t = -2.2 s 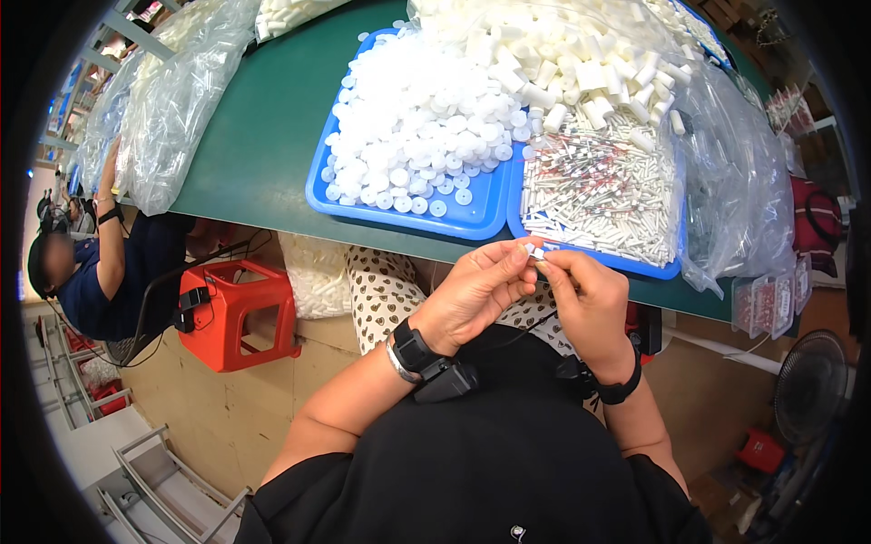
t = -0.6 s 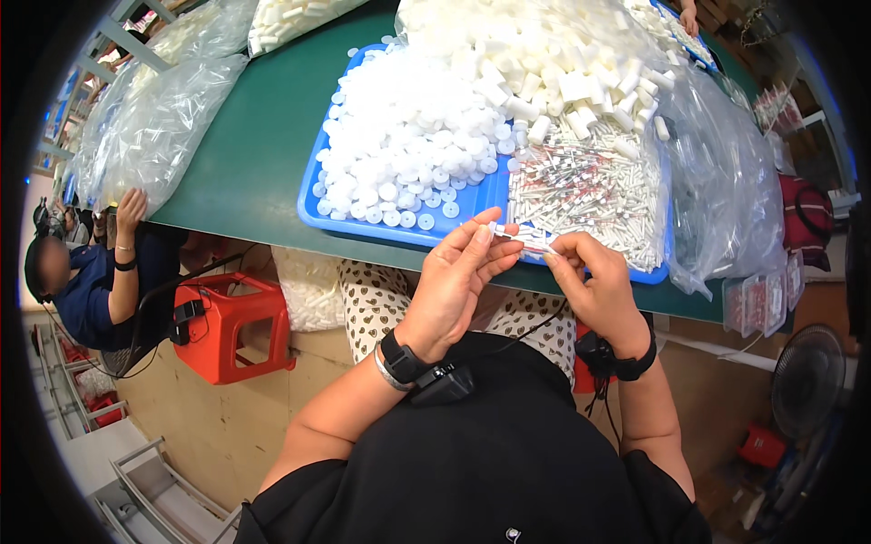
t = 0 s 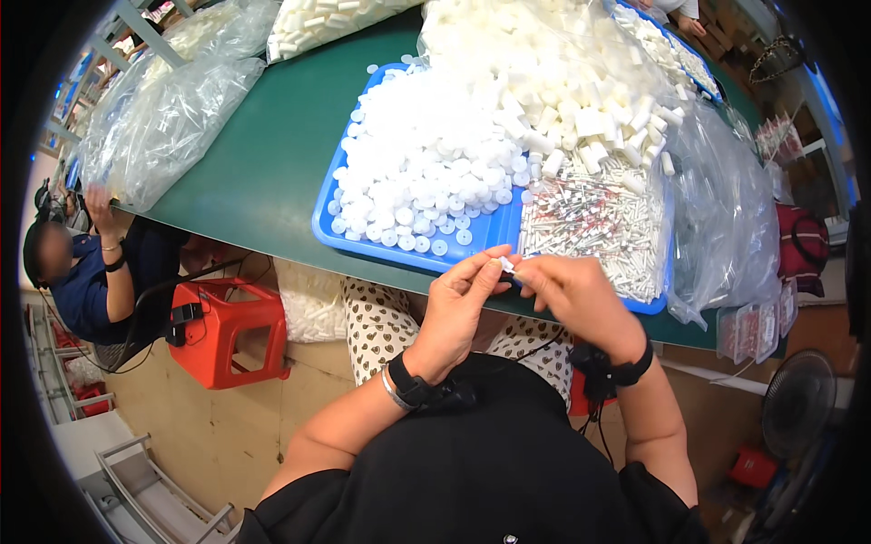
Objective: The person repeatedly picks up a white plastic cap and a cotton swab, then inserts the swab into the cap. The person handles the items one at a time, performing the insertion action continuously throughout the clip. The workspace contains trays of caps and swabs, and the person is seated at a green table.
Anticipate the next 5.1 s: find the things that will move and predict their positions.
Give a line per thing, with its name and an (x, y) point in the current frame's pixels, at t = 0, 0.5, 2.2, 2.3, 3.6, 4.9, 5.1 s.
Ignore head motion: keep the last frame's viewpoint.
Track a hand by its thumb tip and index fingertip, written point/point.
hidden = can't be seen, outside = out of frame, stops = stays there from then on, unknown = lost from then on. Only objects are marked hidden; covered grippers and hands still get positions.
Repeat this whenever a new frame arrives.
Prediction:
white plastic cap: (504, 261) (488, 256) (522, 290) (521, 290) hidden (499, 291) (498, 295)
white swab stick with red wires: (513, 271) (512, 278) (561, 318) (561, 317) hidden hidden hidden
white cotton cylinder: hidden (569, 160) (546, 308) (546, 307) (535, 315) (513, 302) (510, 305)
clear plastic tube: hidden hidden hidden hidden (539, 317) (519, 307) (514, 309)
left hand: (493, 263)/(504, 247) (475, 252)/(496, 248) (539, 287)/(551, 298) (539, 286)/(550, 298) (532, 302)/(553, 273) (483, 268)/(531, 265) (487, 276)/(530, 272)
right hand: (533, 265)/(526, 263) (576, 175)/(578, 162) (686, 279)/(694, 269) (685, 276)/(693, 267) (524, 325)/(533, 299) (507, 310)/(506, 300) (507, 310)/(499, 308)

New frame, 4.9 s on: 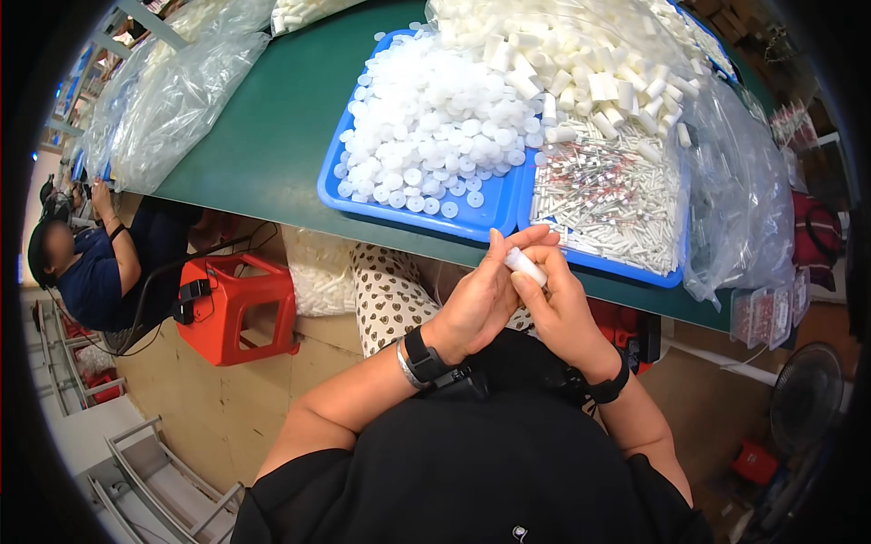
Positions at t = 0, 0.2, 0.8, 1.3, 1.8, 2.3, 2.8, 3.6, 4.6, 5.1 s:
white cotton cylinder: (527, 267) (524, 270) (516, 284) hidden hidden hidden hidden hidden hidden hidden
clear plastic tube: (532, 272) (528, 274) (520, 288) hidden hidden hidden hidden hidden hidden hidden
white plastic cap: hidden hidden hidden hidden hidden (525, 232) (537, 249) (540, 247) (523, 234) (506, 208)
white swab stick with red wires: hidden hidden hidden hidden hidden (628, 224) (599, 246) (553, 253) (547, 250) (533, 220)
left hand: (495, 229)/(545, 230) (499, 239)/(544, 237) (502, 252)/(538, 251) (445, 216)/(460, 207) (479, 205)/(482, 186) (515, 218)/(529, 219) (524, 232)/(550, 237) (532, 242)/(549, 240) (513, 231)/(529, 226) (496, 203)/(515, 195)
right hand: (520, 275)/(519, 266) (520, 275)/(511, 273) (508, 287)/(509, 277) (519, 314)/(521, 288) (579, 220)/(575, 217) (624, 227)/(621, 219) (598, 250)/(595, 239) (566, 265)/(569, 261) (586, 213)/(588, 214) (577, 225)/(576, 217)

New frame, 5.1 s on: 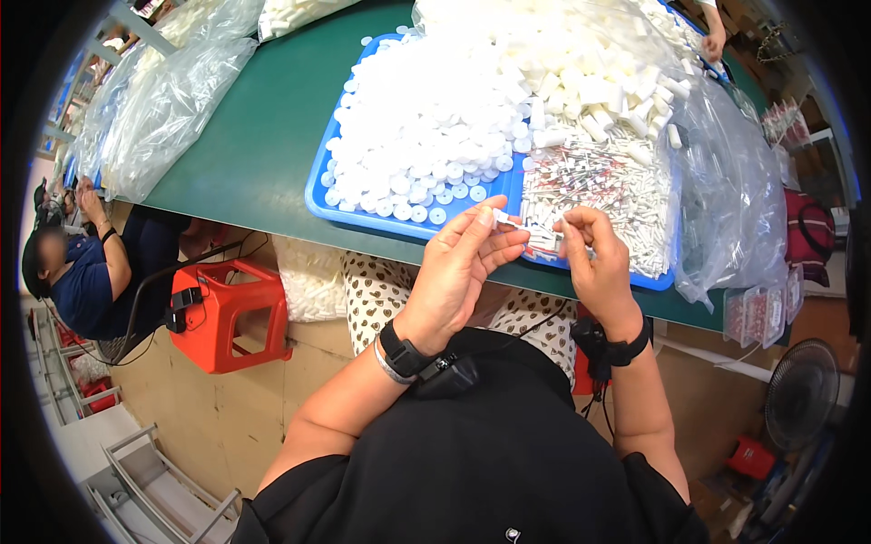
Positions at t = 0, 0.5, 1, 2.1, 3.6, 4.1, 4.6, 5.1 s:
white plastic cap: (494, 215) (508, 217) (497, 220) hidden (526, 268) (526, 287) (515, 271) (500, 272)
white swab stick with red wires: (521, 227) (530, 229) (524, 238) (536, 302) hidden (553, 323) (561, 291) hidden
small white sleeve: (559, 226) (546, 236) (520, 235) (535, 298) hidden hidden hidden hidden
white cotton cylinder: hidden hidden hidden (549, 278) (537, 290) (539, 302) (541, 282) (524, 274)
clear plastic tube: hidden hidden hidden hidden hidden hidden (584, 285) (552, 281)
left hand: (484, 211)/(503, 201) (502, 216)/(514, 201) (487, 215)/(506, 207) (528, 266)/(538, 262) (534, 275)/(539, 254) (552, 296)/(555, 292) (537, 265)/(548, 271) (526, 271)/(533, 262)
right hand: (566, 230)/(566, 223) (565, 242)/(562, 234) (566, 171)/(558, 161) (538, 291)/(555, 283) (567, 282)/(563, 275) (689, 261)/(686, 251) (591, 298)/(598, 270) (549, 299)/(557, 276)

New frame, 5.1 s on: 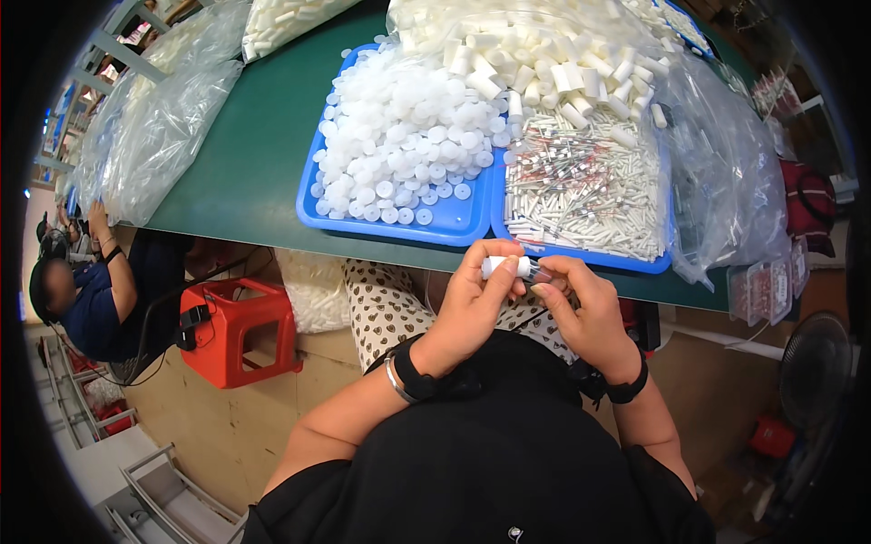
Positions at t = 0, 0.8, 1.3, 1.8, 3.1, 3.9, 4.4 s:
white cotton cylinder: (512, 267) (519, 276) (502, 273) (499, 270) (488, 287) hidden hidden
clear plastic tube: (542, 272) (524, 277) (505, 274) (500, 273) (491, 290) hidden hidden
left hand: (513, 263)/(520, 255) (506, 253)/(535, 233) (495, 241)/(521, 225) (485, 240)/(523, 233) (464, 254)/(509, 249) (462, 218)/(460, 204) (475, 201)/(469, 183)
right hand: (540, 290)/(546, 266) (512, 287)/(519, 259) (498, 277)/(506, 259) (499, 280)/(505, 259) (493, 272)/(476, 299) (553, 231)/(560, 234) (565, 219)/(566, 217)

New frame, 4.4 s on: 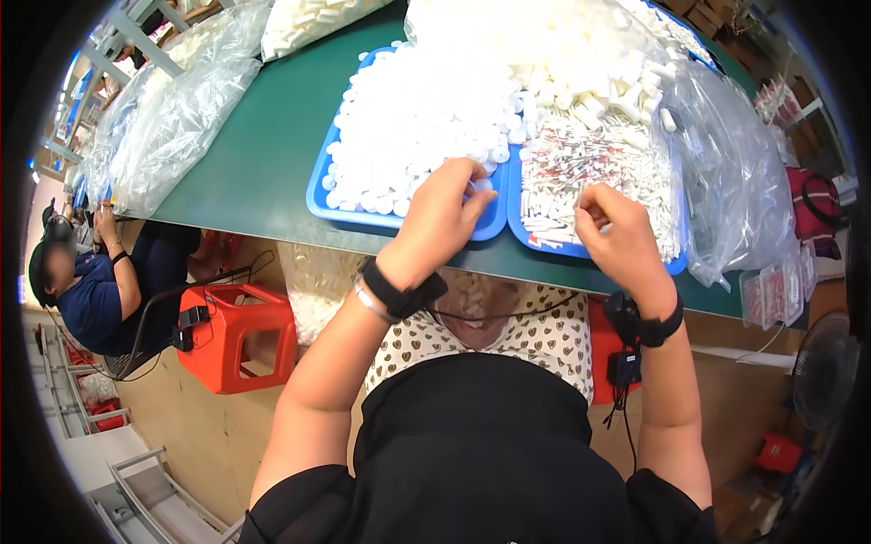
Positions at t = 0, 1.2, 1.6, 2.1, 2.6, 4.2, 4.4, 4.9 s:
white plastic cap: hidden (509, 258) (518, 260) (507, 255) (501, 246) (511, 234) (499, 231) (528, 245)
white swab stick with red wires: hidden (563, 264) (529, 264) (529, 268) (527, 259) (538, 251) (526, 247) (547, 270)
small white sleeve: hidden hidden hidden hidden hidden (535, 249) (524, 245) (546, 269)
white cotton cylinder: hidden hidden hidden hidden hidden (583, 119) (588, 117) (551, 248)
left hand: (491, 198)/(485, 180) (494, 250)/(516, 245) (505, 259)/(524, 254) (494, 252)/(514, 246) (485, 242)/(502, 233) (499, 228)/(516, 221) (489, 228)/(509, 222) (520, 245)/(540, 235)
right hand: (582, 216)/(583, 214) (550, 270)/(553, 260) (544, 273)/(543, 264) (543, 254)/(540, 242) (549, 220)/(551, 215) (590, 131)/(595, 125) (593, 127)/(600, 119) (560, 249)/(544, 246)

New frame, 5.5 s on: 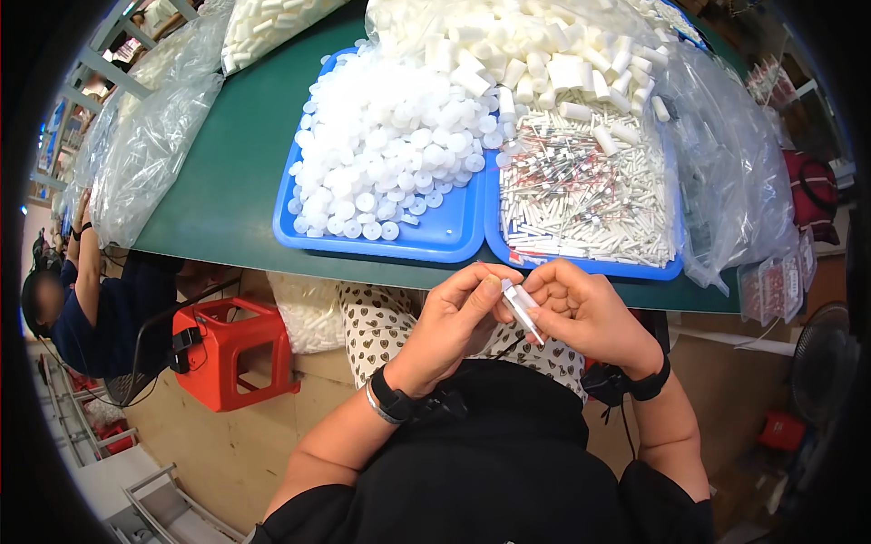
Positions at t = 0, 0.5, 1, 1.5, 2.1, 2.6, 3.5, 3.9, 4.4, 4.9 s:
white plastic cap: (506, 286) (508, 294) (500, 300) (490, 287) (477, 294) (487, 316) (482, 298) (474, 305) (464, 315) hidden
white swab stick with red wires: (525, 317) (533, 329) (540, 341) (530, 314) (531, 296) hidden hidden hidden hidden hidden
white cotton cylinder: (521, 305) (522, 306) (522, 322) (513, 305) (508, 295) (503, 315) (499, 304) (489, 318) (478, 323) (478, 333)
clear plastic tube: hidden hidden hidden (672, 205) (539, 301) (511, 316) (503, 307) (492, 319) (481, 326) (480, 335)
left hand: (491, 279)/(514, 284) (514, 305)/(521, 275) (515, 300)/(526, 297) (505, 280)/(514, 286) (505, 290)/(507, 280) (528, 324)/(535, 279) (472, 274)/(516, 259) (472, 290)/(511, 284) (452, 301)/(499, 291) (466, 302)/(507, 306)
right hand: (534, 308)/(527, 295) (542, 305)/(540, 299) (691, 197)/(697, 195) (674, 232)/(679, 215) (537, 323)/(540, 291) (514, 325)/(507, 303) (495, 315)/(500, 288) (486, 325)/(493, 300) (473, 336)/(475, 308) (473, 346)/(477, 321)

